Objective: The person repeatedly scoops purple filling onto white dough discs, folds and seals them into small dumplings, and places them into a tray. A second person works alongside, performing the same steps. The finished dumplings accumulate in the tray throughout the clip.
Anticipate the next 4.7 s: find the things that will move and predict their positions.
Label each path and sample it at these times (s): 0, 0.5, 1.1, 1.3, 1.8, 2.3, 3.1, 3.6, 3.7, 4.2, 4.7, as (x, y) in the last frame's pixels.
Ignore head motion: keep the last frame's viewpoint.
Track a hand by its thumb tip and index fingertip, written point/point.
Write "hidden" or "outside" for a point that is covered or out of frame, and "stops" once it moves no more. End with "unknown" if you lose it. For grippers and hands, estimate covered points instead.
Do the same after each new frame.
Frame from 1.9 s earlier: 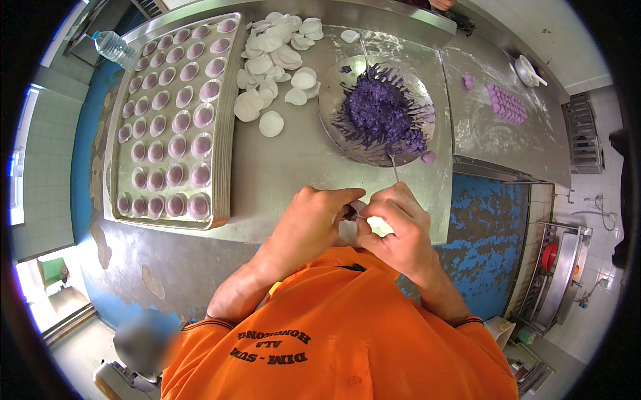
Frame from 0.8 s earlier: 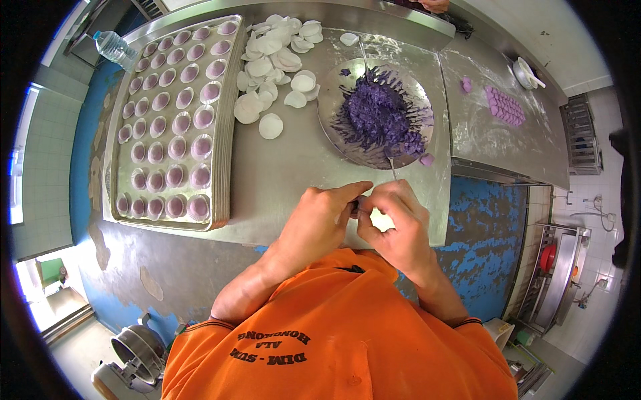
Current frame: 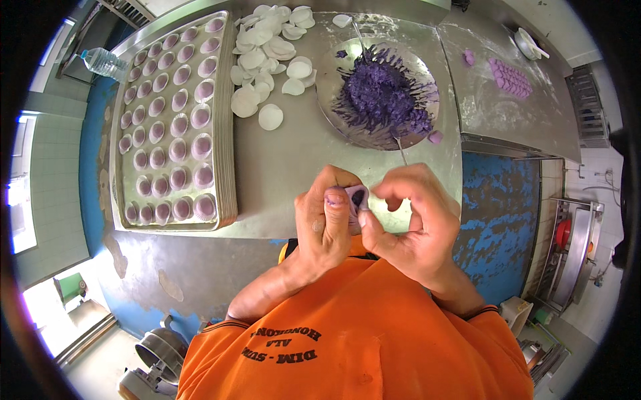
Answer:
purple filled dumpling: (356, 204) (362, 218) (362, 224) (360, 227) (360, 229) (377, 257) (343, 207) (294, 142) (284, 128) (268, 115) (131, 192)
white paper liner: (270, 117) (270, 117) (270, 117) (270, 117) (270, 117) (270, 117) (270, 117) (270, 117) (270, 117) (274, 117) (136, 194)
left hand: (336, 193)/(361, 188) (348, 194)/(375, 209) (347, 194)/(372, 216) (348, 192)/(373, 213) (347, 182)/(375, 227) (375, 199)/(374, 265) (342, 192)/(368, 165) (257, 199)/(285, 184) (252, 214)/(277, 198) (242, 237)/(260, 221) (239, 264)/(250, 247)
right hand: (365, 211)/(375, 203) (366, 227)/(376, 216) (367, 235)/(376, 225) (366, 232)/(376, 223) (361, 248)/(370, 230) (366, 268)/(383, 262) (347, 228)/(360, 186) (303, 144)/(301, 130) (291, 133)/(288, 119) (278, 117)/(272, 106) (141, 185)/(135, 178)

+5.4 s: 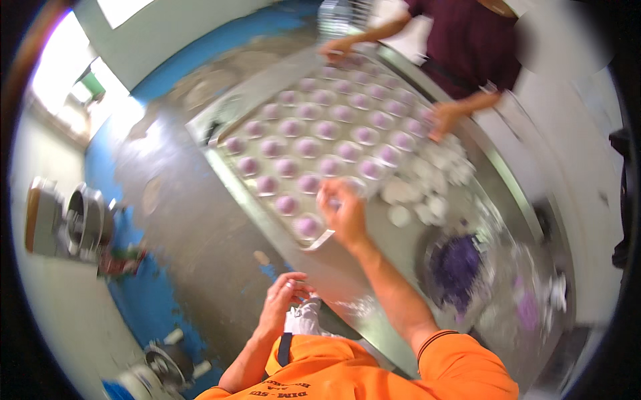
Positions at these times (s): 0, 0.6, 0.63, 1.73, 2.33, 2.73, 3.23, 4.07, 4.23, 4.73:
bunch of purple dough pieces: (525, 304) (525, 304) (525, 304) (528, 305) (513, 311) (515, 316) (507, 285) (500, 274) stops
bunch of purple dough pieces: (530, 317) (530, 317) (530, 317) (530, 317) (530, 317) (530, 317) (530, 317) (530, 317) (525, 316) (514, 308)
left hand: (290, 281)/(304, 277) (408, 283)/(410, 288) (412, 285)/(412, 290) (515, 307)/(502, 307) (507, 301)/(496, 299) (514, 307)/(511, 299) (507, 278)/(501, 271) (521, 309)/(517, 298) (526, 308)/(524, 297) (512, 301)/(507, 294)
right hand: (321, 198)/(323, 188) (446, 324)/(453, 323) (451, 318)/(459, 317) (516, 309)/(523, 305) (504, 310)/(508, 303) (494, 335)/(518, 321) (491, 297)/(514, 269) (522, 329)/(532, 327) (526, 315)/(533, 313) (513, 306)/(519, 301)

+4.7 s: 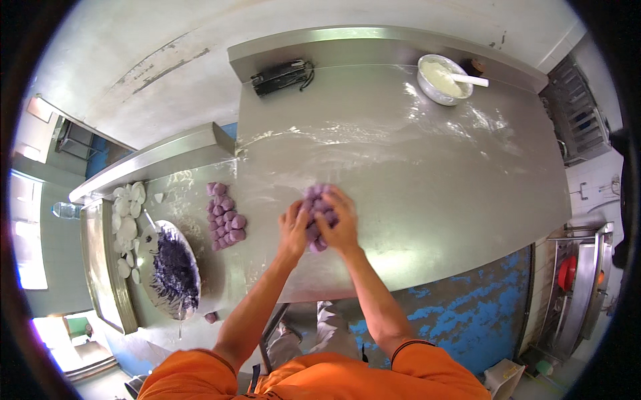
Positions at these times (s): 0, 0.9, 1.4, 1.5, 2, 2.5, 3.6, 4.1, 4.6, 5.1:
single purple dough piece: (211, 317) (211, 317) (211, 317) (211, 317) (214, 324) (198, 329) hidden (183, 338) (184, 339) (170, 335)
thin metal filling spatula: (180, 332) (180, 332) (180, 332) (180, 332) (180, 332) (180, 332) (185, 313) (189, 292) (182, 290) (191, 293)
bunch of purple dough pieces: (319, 216) (255, 269) (223, 309) stops
left hand: (307, 211)/(304, 202) (243, 274)/(243, 259) (227, 333)/(232, 312) (219, 342)/(230, 323) (166, 338)/(183, 334) (159, 348)/(171, 341) (188, 317)/(169, 304) (186, 340)/(181, 329) (189, 342)/(185, 336) (168, 331)/(172, 324)
right hand: (321, 212)/(327, 193) (259, 260)/(262, 240) (236, 302)/(237, 288) (233, 312)/(231, 300) (222, 326)/(218, 317) (208, 331)/(202, 325) (193, 327)/(190, 317) (197, 297)/(198, 293) (188, 292)/(189, 289) (199, 296)/(201, 292)

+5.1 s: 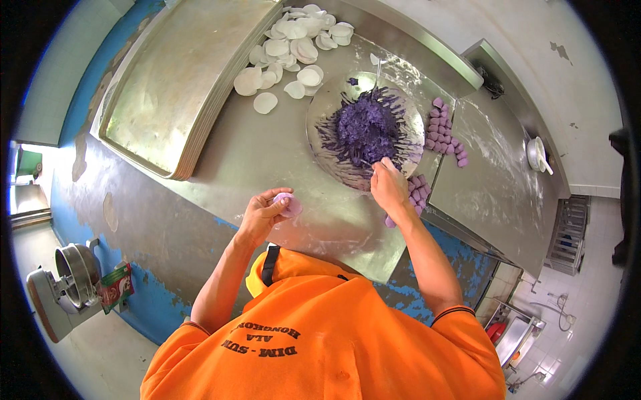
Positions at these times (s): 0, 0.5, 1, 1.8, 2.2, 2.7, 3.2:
single purple dough piece: (287, 205) (295, 204) (324, 181) (320, 166) (330, 198) (370, 232) (395, 334)
thin metal filling spatula: (372, 166) (366, 163) (361, 191) (384, 188) (375, 189) hidden hidden
left hand: (286, 199)/(291, 191) (293, 199)/(297, 192) (321, 178)/(327, 170) (323, 166)/(321, 153) (327, 200)/(330, 187) (363, 231)/(369, 213) (398, 327)/(401, 320)
right hand: (376, 173)/(377, 171) (371, 169)/(372, 169) (369, 201)/(367, 196) (382, 196)/(384, 190) (361, 218)/(361, 212) (414, 271)/(413, 272) (380, 366)/(374, 365)

